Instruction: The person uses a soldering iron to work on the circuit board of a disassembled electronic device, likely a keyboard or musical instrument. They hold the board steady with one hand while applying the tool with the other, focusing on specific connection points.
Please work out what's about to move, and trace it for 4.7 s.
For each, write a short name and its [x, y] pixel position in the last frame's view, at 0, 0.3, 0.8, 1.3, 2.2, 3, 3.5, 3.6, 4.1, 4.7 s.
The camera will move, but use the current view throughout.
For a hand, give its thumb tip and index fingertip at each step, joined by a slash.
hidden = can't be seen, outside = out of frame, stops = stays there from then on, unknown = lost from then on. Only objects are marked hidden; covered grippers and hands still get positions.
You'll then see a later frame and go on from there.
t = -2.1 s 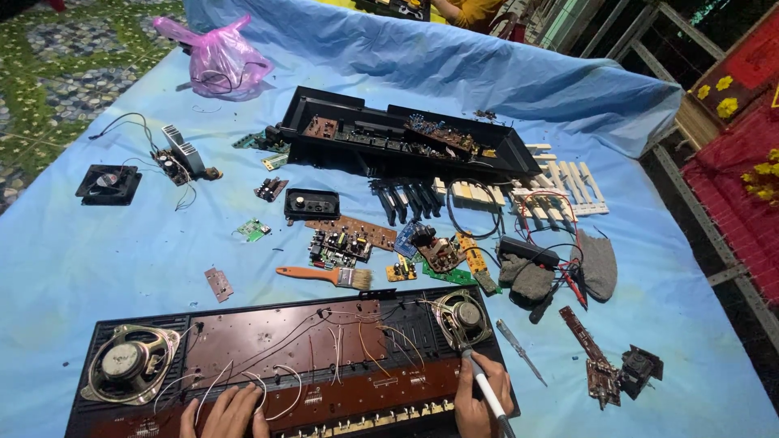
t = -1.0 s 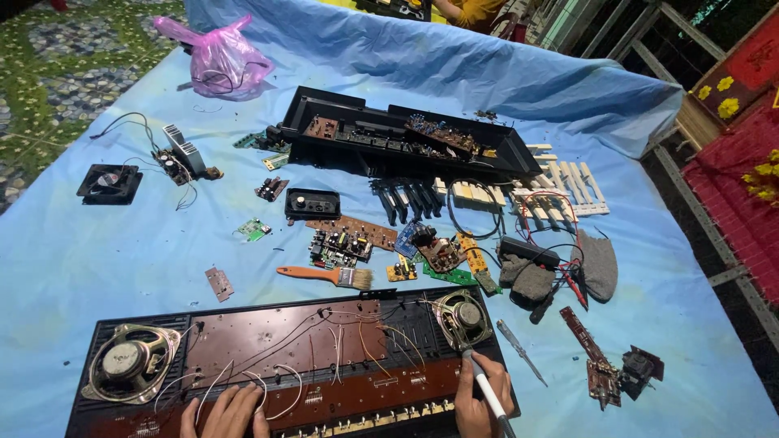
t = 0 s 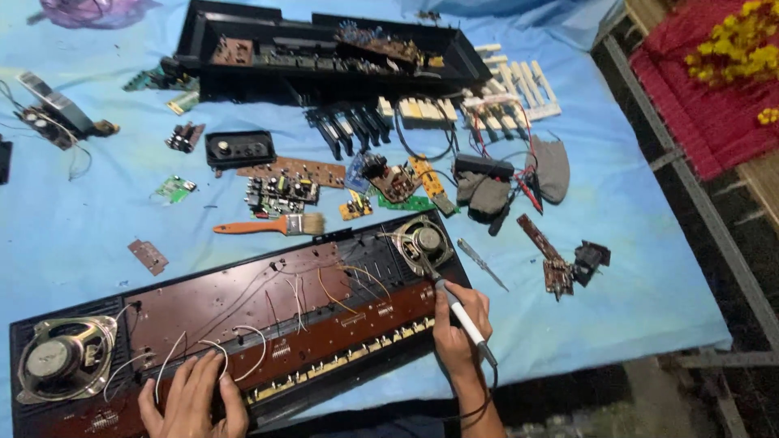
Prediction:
white-handled soldering iron: [459, 311] [488, 347] [501, 361] [497, 356] [498, 344] [499, 336] stops
right hand: [440, 296]/[446, 286] [470, 327]/[478, 317] [484, 341]/[492, 333] [481, 338]/[487, 330] [480, 328]/[489, 320] [487, 324]/[491, 316] stops

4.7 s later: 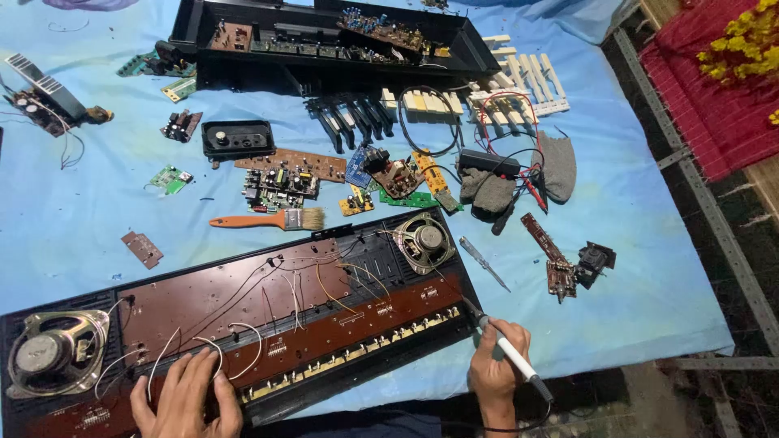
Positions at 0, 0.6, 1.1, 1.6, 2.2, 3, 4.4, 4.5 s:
white-handled soldering iron: [502, 341] [502, 339] [502, 340] [503, 340] [508, 344] [507, 353] stops
left hand: [219, 374]/[219, 354] [217, 374]/[218, 352] [221, 374]/[219, 353] [217, 375]/[216, 357] [221, 382]/[218, 365] [220, 399]/[217, 380] [224, 406]/[220, 387] [223, 406]/[219, 388]
right hand: [489, 328]/[494, 319] [491, 327]/[493, 319] [491, 326]/[494, 319] [490, 326]/[494, 319] [498, 332]/[501, 324] [496, 342]/[498, 333] stops

